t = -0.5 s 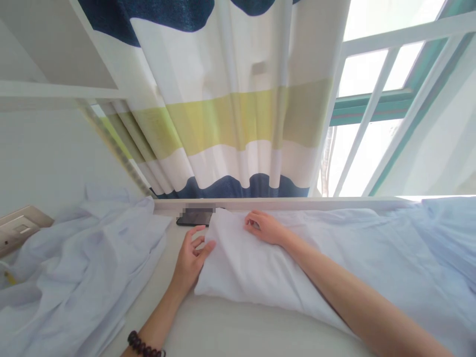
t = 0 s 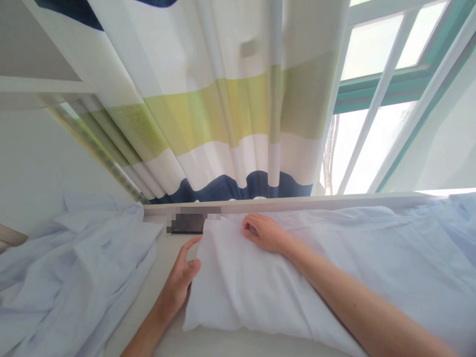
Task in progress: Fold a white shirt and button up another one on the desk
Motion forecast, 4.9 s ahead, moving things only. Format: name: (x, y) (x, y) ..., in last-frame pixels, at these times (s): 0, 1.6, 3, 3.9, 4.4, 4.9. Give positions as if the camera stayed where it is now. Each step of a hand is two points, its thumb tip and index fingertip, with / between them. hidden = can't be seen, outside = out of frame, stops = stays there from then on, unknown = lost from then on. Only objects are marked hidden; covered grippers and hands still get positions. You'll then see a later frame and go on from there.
white shirt: (305, 278) (292, 293) (299, 282) (300, 286) (303, 282) (295, 263)
right hand: (244, 232)/(244, 231) (337, 252)/(334, 246) (416, 247)/(414, 246) (439, 244)/(446, 247) (437, 234)/(427, 232) (388, 216)/(392, 228)

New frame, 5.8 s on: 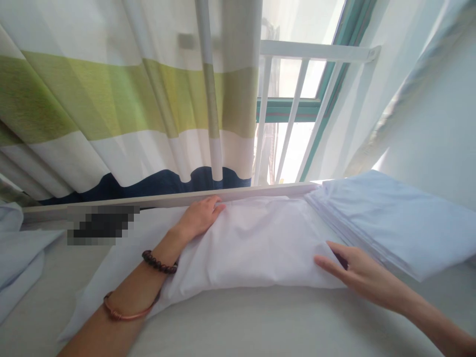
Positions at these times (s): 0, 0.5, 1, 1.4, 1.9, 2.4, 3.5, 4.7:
white shirt: (227, 246) (237, 246) (237, 246) (233, 257) (230, 268) (235, 272) (233, 266) (236, 270)
left hand: (223, 206)/(221, 203) (113, 280)/(115, 271) (102, 336)/(85, 253) (96, 310)/(76, 252) (99, 295)/(84, 246) (100, 276)/(99, 244) (185, 249)/(192, 229) (144, 230)/(148, 229)
right hand: (314, 254)/(325, 269) (331, 249)/(331, 261) (334, 245)/(327, 249) (333, 249)/(332, 257) (332, 251)/(323, 252) (326, 240)/(320, 239) (270, 223)/(270, 208) (291, 206)/(290, 207)

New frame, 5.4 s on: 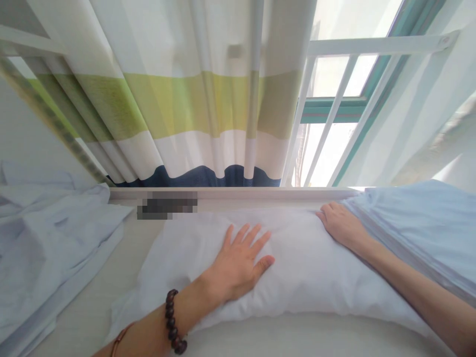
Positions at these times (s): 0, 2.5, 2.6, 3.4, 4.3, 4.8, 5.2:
white shirt: (264, 260) (264, 255) (266, 256) (261, 252) (257, 253) (255, 255) (261, 254)
left hand: (272, 259)/(271, 237) (177, 304)/(182, 288) (203, 281)/(204, 274) (222, 235)/(216, 216) (249, 227)/(247, 210) (234, 233)/(230, 213) (218, 235)/(218, 216)
right hand: (318, 213)/(322, 217) (376, 303)/(371, 290) (349, 288)/(341, 269) (313, 221)/(319, 208) (294, 214)/(297, 202) (317, 215)/(321, 205) (322, 219)/(325, 207)

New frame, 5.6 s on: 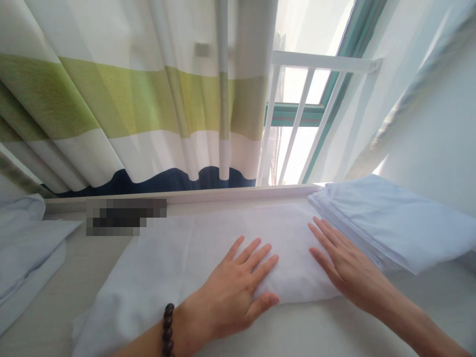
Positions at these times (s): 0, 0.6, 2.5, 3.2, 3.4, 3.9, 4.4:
white shirt: (234, 256) (230, 254) (248, 248) (209, 267) (211, 268) (202, 272) (212, 254)
left hand: (276, 301)/(281, 263) (229, 316)/(255, 297) (189, 256)/(196, 238) (176, 243)/(174, 223) (174, 229)/(170, 218) (171, 236)/(161, 214) (189, 309)/(215, 287)
right hand: (311, 254)/(308, 227) (286, 297)/(266, 281) (302, 199)/(295, 191) (185, 309)/(164, 285) (171, 333)/(159, 301) (239, 302)/(234, 261) (261, 283)/(263, 254)

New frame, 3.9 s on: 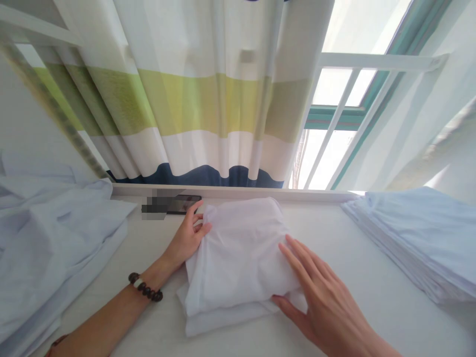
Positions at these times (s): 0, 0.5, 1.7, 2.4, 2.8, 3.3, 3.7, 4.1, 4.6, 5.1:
white shirt: (242, 258) (251, 243) (259, 245) (269, 256) (265, 257) (266, 245) (270, 234) (271, 233) (269, 236) (271, 239)
left hand: (212, 221)/(202, 202) (234, 287)/(258, 272) (242, 302)/(254, 294) (264, 236)/(263, 242) (255, 221)/(245, 204) (248, 297)/(261, 258) (224, 249)/(220, 241) (225, 249)/(226, 246) (223, 261)/(224, 248) (223, 273)/(236, 253)
right hand: (280, 290)/(276, 252) (299, 278)/(300, 251) (328, 272)/(300, 237) (296, 243)/(285, 224) (282, 216)/(285, 203) (299, 306)/(279, 250) (310, 272)/(299, 233) (316, 264)/(307, 234) (316, 261)/(303, 242) (324, 265)/(302, 246)

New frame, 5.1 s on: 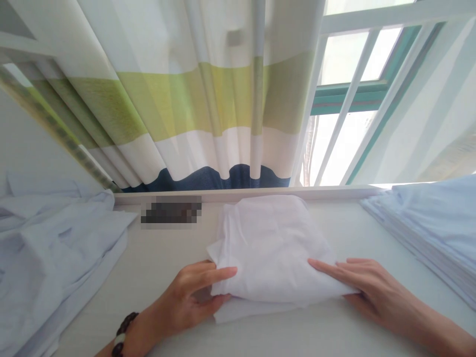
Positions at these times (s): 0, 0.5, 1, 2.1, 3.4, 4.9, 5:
white shirt: (274, 253) (283, 271) (287, 272) (284, 281) (281, 247) (282, 250) (281, 252)
left hand: (218, 296)/(231, 273) (219, 256)/(217, 251) (246, 270)/(229, 251) (241, 236)/(246, 218) (247, 275)/(257, 273) (230, 305)/(255, 303) unknown
right hand: (341, 284)/(311, 261) (349, 279)/(328, 263) (338, 274)/(320, 259) (324, 236)/(313, 234) (322, 280)/(310, 257) (349, 301)/(317, 277) (337, 275)/(311, 261)

